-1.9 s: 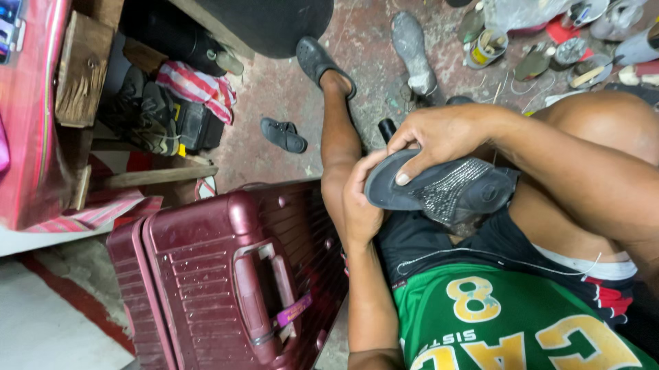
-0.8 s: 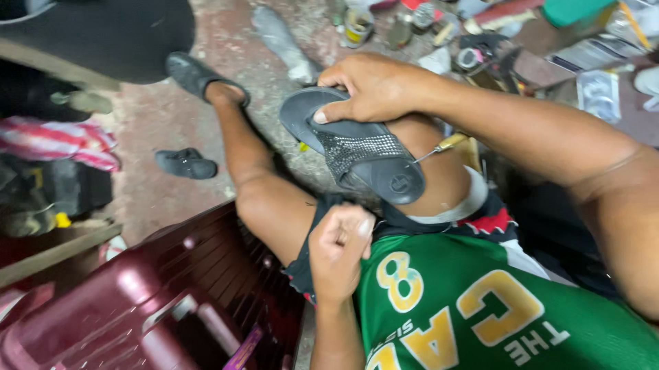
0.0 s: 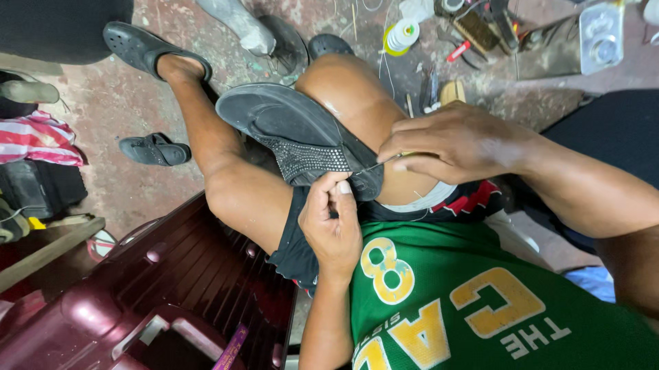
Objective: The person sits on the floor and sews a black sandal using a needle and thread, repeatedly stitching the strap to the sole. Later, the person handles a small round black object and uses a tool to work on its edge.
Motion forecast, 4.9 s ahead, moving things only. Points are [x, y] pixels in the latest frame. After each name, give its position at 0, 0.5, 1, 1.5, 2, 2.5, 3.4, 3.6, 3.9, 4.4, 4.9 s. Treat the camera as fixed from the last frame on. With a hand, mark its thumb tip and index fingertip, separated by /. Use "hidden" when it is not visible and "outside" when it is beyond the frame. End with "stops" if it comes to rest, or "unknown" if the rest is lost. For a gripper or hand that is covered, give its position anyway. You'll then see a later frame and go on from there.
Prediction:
wooden-handled sewing awl: [391, 159] [382, 158] [380, 157] [380, 160] [379, 161] [379, 161] [377, 162] [383, 159] [377, 164] [438, 114] [449, 112]
black sewing thread: [339, 134] [341, 129] [338, 131] [339, 134] [339, 134] [339, 135] [337, 134] [342, 133] [344, 134] [399, 146] [391, 144]
left hand: [345, 183]/[344, 172] [356, 176]/[352, 172] [355, 175]/[350, 178] [337, 188]/[336, 184] [341, 183]/[335, 176] [336, 184]/[329, 182] [356, 177]/[344, 178] [359, 177]/[345, 173] [360, 174]/[348, 173] [375, 178]/[351, 171] [382, 179]/[356, 169]
right hand: [401, 171]/[383, 156] [397, 164]/[384, 152] [402, 159]/[389, 149] [404, 163]/[393, 155] [401, 163]/[388, 153] [400, 162]/[388, 153] [401, 163]/[390, 154] [406, 164]/[399, 152] [387, 172]/[397, 154] [437, 129]/[461, 97] [461, 99]/[467, 94]

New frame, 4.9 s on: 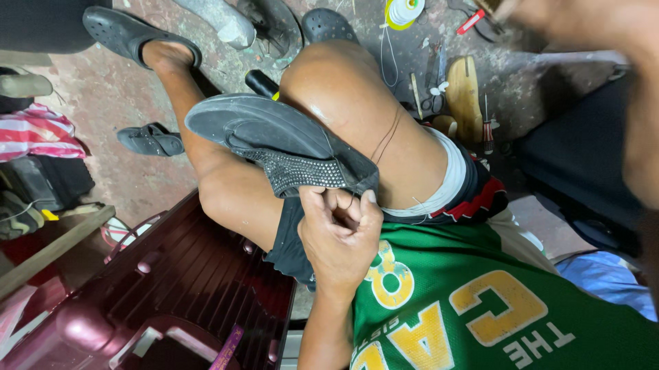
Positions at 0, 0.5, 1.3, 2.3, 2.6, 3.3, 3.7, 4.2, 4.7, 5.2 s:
black sandal with rhinestone strap: [280, 145] [278, 147] [281, 148] [281, 146] [282, 148] [275, 156] [282, 154] [282, 162] [278, 160] [274, 160]
wooden-handled sewing awl: [443, 112] [456, 111] hidden hidden hidden hidden hidden hidden [347, 196] [346, 195]
black sewing thread: [386, 139] [383, 141] [381, 142] [388, 169] [396, 146] [360, 167] [364, 171] [398, 125] stops
left hand: [370, 193]/[339, 186] [368, 191]/[336, 193] [365, 194]/[336, 186] [365, 194]/[339, 194] [366, 192]/[337, 195] [334, 207]/[334, 187] [333, 213]/[313, 204] [346, 203]/[324, 180] [344, 209]/[326, 188] [349, 207]/[329, 187]
right hand: [462, 84]/[471, 75] [416, 130]/[405, 112] outside [391, 156]/[379, 153] [443, 66]/[438, 75] [354, 193]/[344, 141] [351, 198]/[343, 143] [403, 180]/[373, 168] [379, 199]/[349, 190] [382, 200]/[353, 190]

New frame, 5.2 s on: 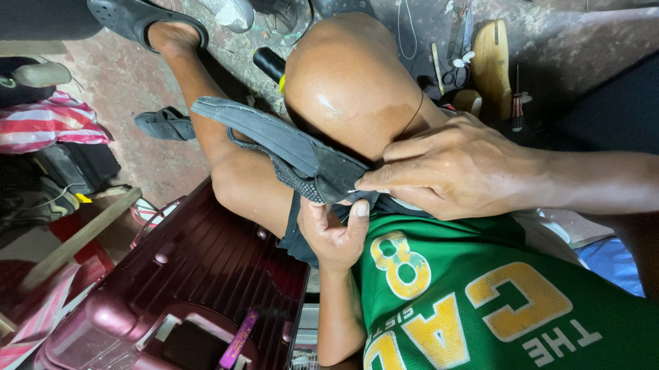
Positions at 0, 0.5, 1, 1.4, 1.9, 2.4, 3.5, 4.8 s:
wooden-handled sewing awl: [358, 190] [364, 185] [366, 179] [375, 174] [375, 172] [375, 172] [388, 165] [368, 180]
left hand: [362, 201]/[341, 180] [368, 198]/[349, 182] [361, 195]/[339, 192] [366, 191]/[338, 195] [370, 191]/[342, 194] [366, 190]/[338, 192] [373, 194]/[340, 191] [366, 199]/[334, 193]
right hand: [397, 195]/[365, 184] [401, 195]/[370, 177] [419, 177]/[369, 170] [408, 169]/[375, 169] [419, 165]/[377, 165] [412, 165]/[378, 168] [407, 168]/[387, 161] [395, 176]/[380, 169]

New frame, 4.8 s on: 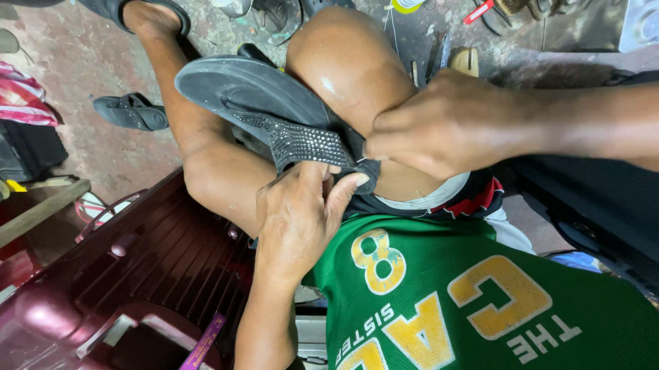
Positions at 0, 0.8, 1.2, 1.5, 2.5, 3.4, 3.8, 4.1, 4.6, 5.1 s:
black sandal with rhinestone strap: [276, 119] [281, 121] [278, 120] [277, 124] [281, 124] [269, 127] [265, 127] [270, 127] [273, 124] [285, 121]
wooden-handled sewing awl: [366, 159] [394, 138] [379, 149] [393, 143] [375, 160] [368, 165] [371, 164] [368, 166] [392, 146] [468, 103]
black sewing thread: hidden hidden hidden hidden [326, 128] [321, 127] [323, 131] [329, 132] [373, 161] [401, 120]
left hand: [363, 178]/[331, 171] [360, 182]/[325, 183] [361, 184]/[323, 187] [360, 182]/[326, 189] [323, 183]/[332, 177] [347, 184]/[335, 188] [345, 184]/[336, 194] [349, 182]/[339, 194] [351, 184]/[340, 190] [389, 173]/[344, 170]
right hand: [392, 157]/[378, 150] [381, 162]/[377, 153] [373, 165]/[377, 152] [381, 162]/[375, 155] [395, 163]/[378, 154] [384, 168]/[379, 157] [397, 160]/[390, 155] [400, 174]/[384, 157] [380, 172]/[430, 126] [438, 126]/[483, 95]

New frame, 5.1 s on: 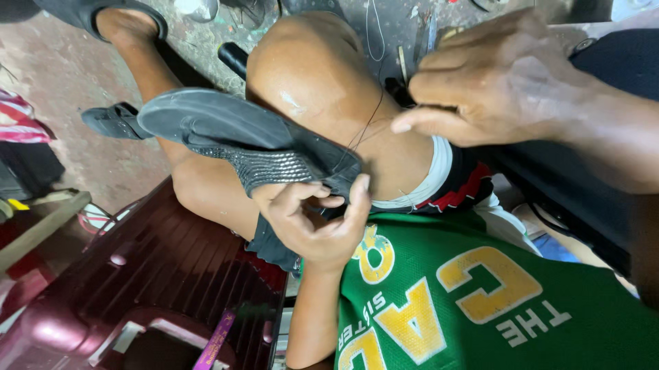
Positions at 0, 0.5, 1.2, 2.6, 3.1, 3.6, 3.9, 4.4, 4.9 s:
black sandal with rhinestone strap: [250, 142] [246, 142] [257, 133] [245, 151] [252, 155] [251, 149] [253, 152] stops
wooden-handled sewing awl: [427, 107] [423, 132] hidden [388, 167] [461, 129] [393, 173] [369, 150] [326, 110] [281, 68]
black sewing thread: [364, 129] [366, 119] hidden [372, 109] [375, 178] [363, 162] [357, 153] [347, 112] [361, 133]
left hand: [361, 181]/[314, 185] [374, 154]/[353, 143] [329, 189]/[318, 184] [386, 182]/[342, 193] [382, 185]/[342, 190] [387, 180]/[349, 188] [401, 183]/[348, 194] [395, 193]/[333, 158] [399, 187]/[348, 164]
right hand: [401, 133]/[441, 98] [389, 156]/[416, 125] [363, 188]/[352, 137] [368, 196]/[361, 173] [404, 175]/[404, 163] [372, 199]/[364, 175] [376, 132]/[383, 118] [429, 67]/[417, 50] [255, 121]/[241, 74]

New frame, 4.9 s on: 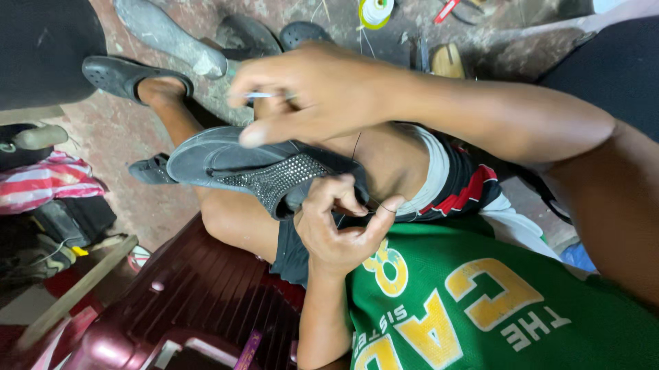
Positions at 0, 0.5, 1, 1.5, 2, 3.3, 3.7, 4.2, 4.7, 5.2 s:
black sandal with rhinestone strap: [263, 171] [268, 141] [266, 140] [262, 142] [256, 142] [244, 154] [246, 144] [244, 145] [243, 150] [243, 152]
wooden-handled sewing awl: [278, 96] [294, 73] [307, 84] [295, 86] [293, 91] [365, 171] [368, 161] [363, 171] [363, 176] [349, 184]
black sewing thread: [356, 146] [366, 167] [363, 170] [287, 216] [360, 164] [362, 120] [330, 234] [345, 115] stops
left hand: [399, 194]/[345, 175] [308, 231]/[300, 230] [319, 201]/[308, 202] [254, 235]/[237, 227] [328, 184]/[316, 186] [291, 225]/[284, 257] [257, 230]/[236, 233] [323, 198]/[316, 200] [317, 200]/[311, 218] [314, 197]/[315, 221]
right hand: [258, 144]/[245, 105] [274, 114]/[307, 89] [272, 118]/[281, 81] [268, 119]/[291, 87] [279, 125]/[273, 77] [332, 201]/[329, 149] [331, 196]/[330, 142] [339, 206]/[324, 151] [349, 225]/[315, 144] [349, 225]/[313, 147]

